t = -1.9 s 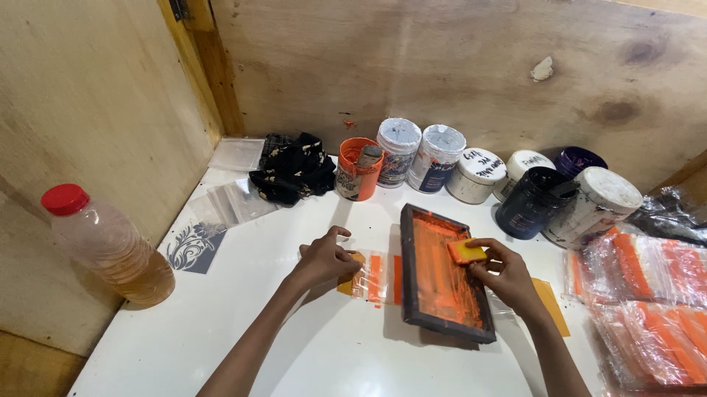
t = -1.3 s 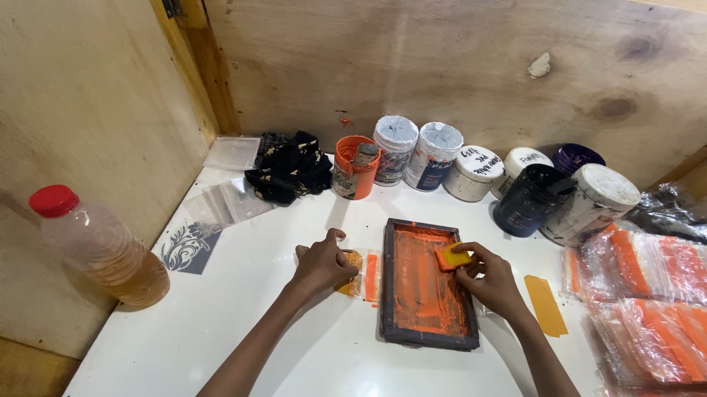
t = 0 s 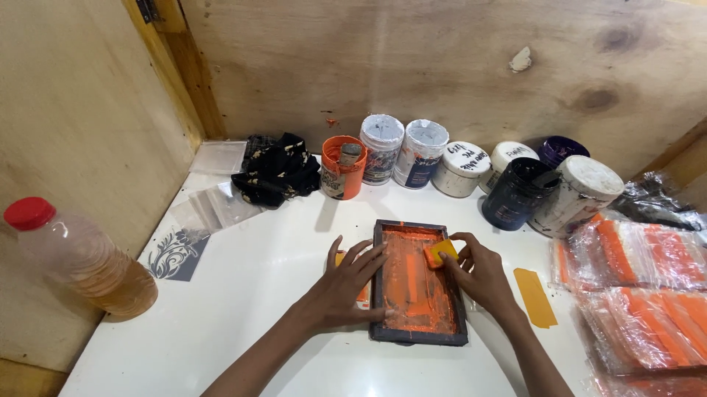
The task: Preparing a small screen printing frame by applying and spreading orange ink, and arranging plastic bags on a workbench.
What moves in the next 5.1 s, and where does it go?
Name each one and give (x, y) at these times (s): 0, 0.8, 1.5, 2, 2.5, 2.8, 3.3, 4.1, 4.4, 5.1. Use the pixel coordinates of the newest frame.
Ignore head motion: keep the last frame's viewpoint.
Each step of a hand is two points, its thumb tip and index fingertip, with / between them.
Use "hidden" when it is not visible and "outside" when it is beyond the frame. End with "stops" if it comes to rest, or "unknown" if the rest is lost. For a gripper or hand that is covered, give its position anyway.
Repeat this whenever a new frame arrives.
small yellow squeegee: (440, 254) (429, 255) (422, 230) (416, 236) (416, 227) (421, 232) (425, 238) (417, 234) (416, 236) (425, 234)
left hand: (393, 314)/(389, 255) (393, 340)/(387, 253) stops
right hand: (442, 256)/(449, 241) (443, 254)/(438, 241) (436, 233)/(426, 226) (427, 243)/(417, 234) (430, 232)/(426, 226) (430, 236)/(426, 221) (437, 249)/(422, 232) (430, 241)/(421, 233) (426, 244)/(418, 237) (444, 239)/(433, 227)

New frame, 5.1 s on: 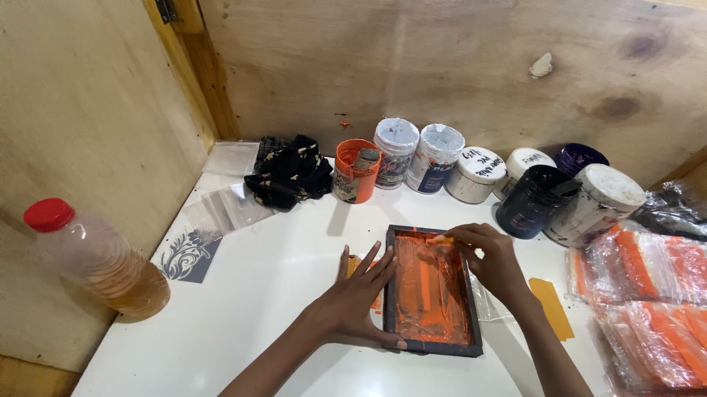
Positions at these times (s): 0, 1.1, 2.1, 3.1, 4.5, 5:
small yellow squeegee: (440, 240) (454, 243) (443, 235) (437, 236) (440, 240) (431, 245)
right hand: (459, 246)/(448, 233) (455, 239)/(461, 226) (444, 239)/(440, 230) (438, 237)/(433, 220) (449, 235)/(436, 232) (428, 252)/(423, 243)

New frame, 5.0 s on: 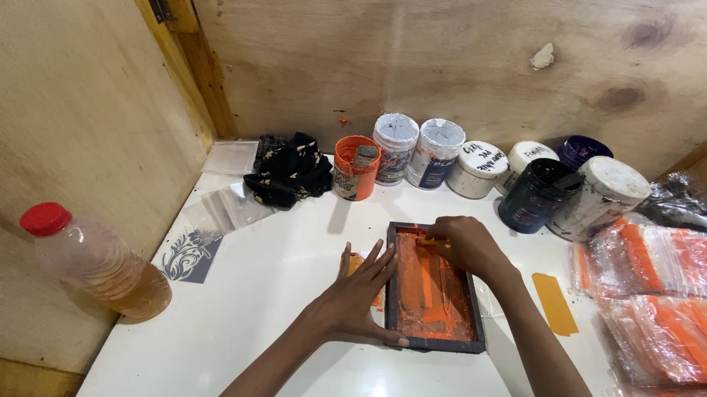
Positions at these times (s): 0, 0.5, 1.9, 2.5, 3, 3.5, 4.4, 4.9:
small yellow squeegee: (432, 241) (439, 245) (421, 262) (420, 291) (422, 306) (437, 294) (426, 304) (424, 273)
left hand: (406, 347)/(401, 254) (407, 347)/(400, 256) (409, 344)/(395, 264) (404, 335)/(392, 267) (404, 334)/(392, 288) (422, 383)/(408, 333) (427, 385)/(410, 333) (421, 382)/(410, 332)
right hand: (429, 248)/(424, 239) (449, 248)/(436, 241) (432, 264)/(421, 262) (435, 291)/(418, 287) (431, 311)/(421, 297) (444, 293)/(438, 276) (427, 309)/(424, 293) (423, 274)/(425, 257)

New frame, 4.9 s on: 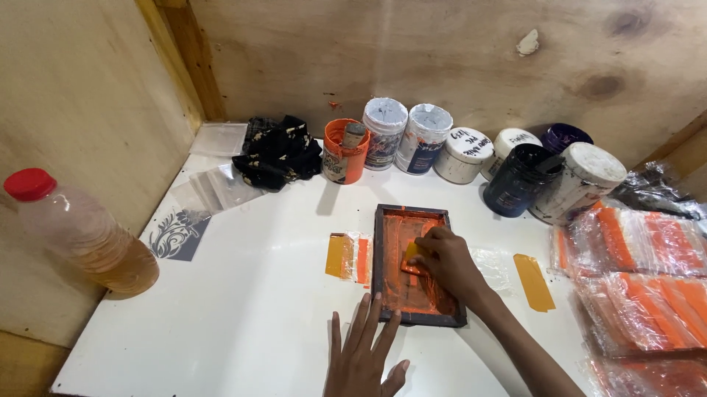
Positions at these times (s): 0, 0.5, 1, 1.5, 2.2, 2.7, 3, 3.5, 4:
small yellow squeegee: (413, 257) (413, 242) (413, 227) (425, 212) (442, 241) (443, 243) (445, 243) stops
left hand: (408, 358)/(398, 311) (405, 357)/(399, 309) (400, 358)/(398, 309) (399, 351)/(390, 294) (357, 235)/(353, 240) (352, 246)/(346, 225) (349, 246)/(343, 225) (352, 247)/(341, 230) (350, 248)/(345, 226)
right hand: (412, 258)/(415, 241) (410, 242)/(411, 226) (410, 225)/(413, 215) (431, 210)/(434, 199) (444, 247)/(449, 232) (443, 260)/(442, 238) (448, 260)/(446, 241) stops

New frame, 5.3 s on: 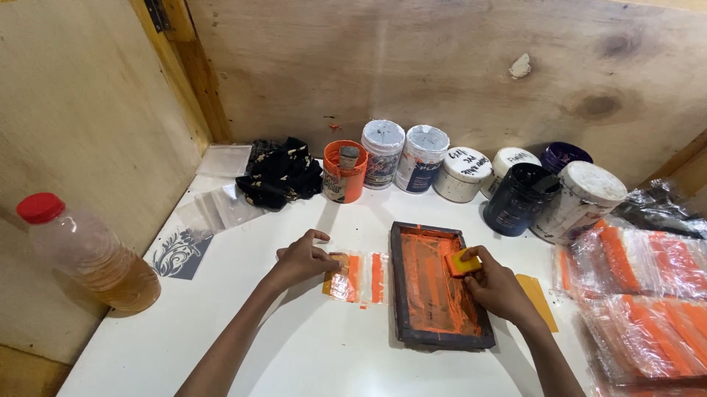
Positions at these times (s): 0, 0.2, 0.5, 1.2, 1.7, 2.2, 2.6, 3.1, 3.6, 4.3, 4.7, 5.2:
small yellow squeegee: (464, 262) (463, 264) (462, 265) (463, 265) (463, 266) (456, 265) (453, 266) (451, 250) (440, 242) (441, 261) (436, 279) (435, 294)
left hand: (344, 264)/(326, 243) (344, 265)/(324, 242) (333, 245)/(316, 231) (289, 192)/(287, 191) (284, 196)/(293, 195) (348, 242)/(348, 218) (423, 345)/(409, 282) (420, 346)/(403, 277) stops
right hand: (473, 284)/(465, 263) (470, 285)/(464, 263) (469, 285)/(464, 265) (468, 283)/(464, 265) (462, 281)/(460, 266) (480, 273)/(456, 259) (462, 265)/(455, 257) (461, 257)/(455, 243) (448, 250)/(439, 241) (451, 275)/(443, 261) (439, 287)/(439, 280) (437, 290)/(438, 296)

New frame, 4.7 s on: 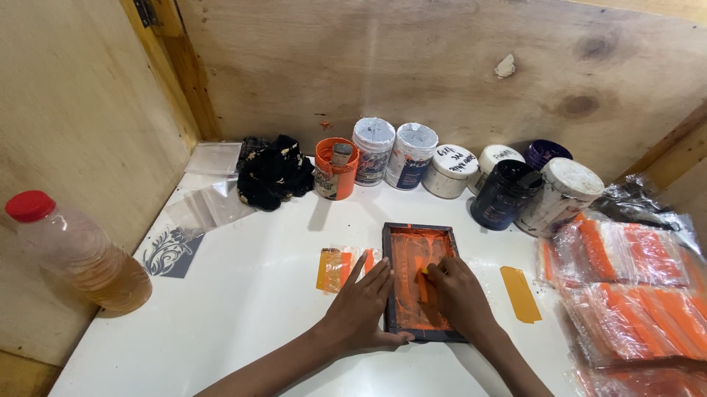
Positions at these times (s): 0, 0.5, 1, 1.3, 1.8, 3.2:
small yellow squeegee: (428, 272) (426, 287) (421, 236) (421, 240) (416, 259) (445, 262)
left hand: (413, 342)/(396, 270) (412, 341)/(395, 271) (414, 340)/(395, 270) (414, 340)/(396, 270) (414, 341)/(396, 271) (369, 258)/(363, 241)
right hand: (431, 280)/(430, 274) (429, 283)/(430, 289) (425, 235)/(421, 231) (431, 239)/(421, 232) (429, 263)/(420, 258) (458, 257)/(443, 247)

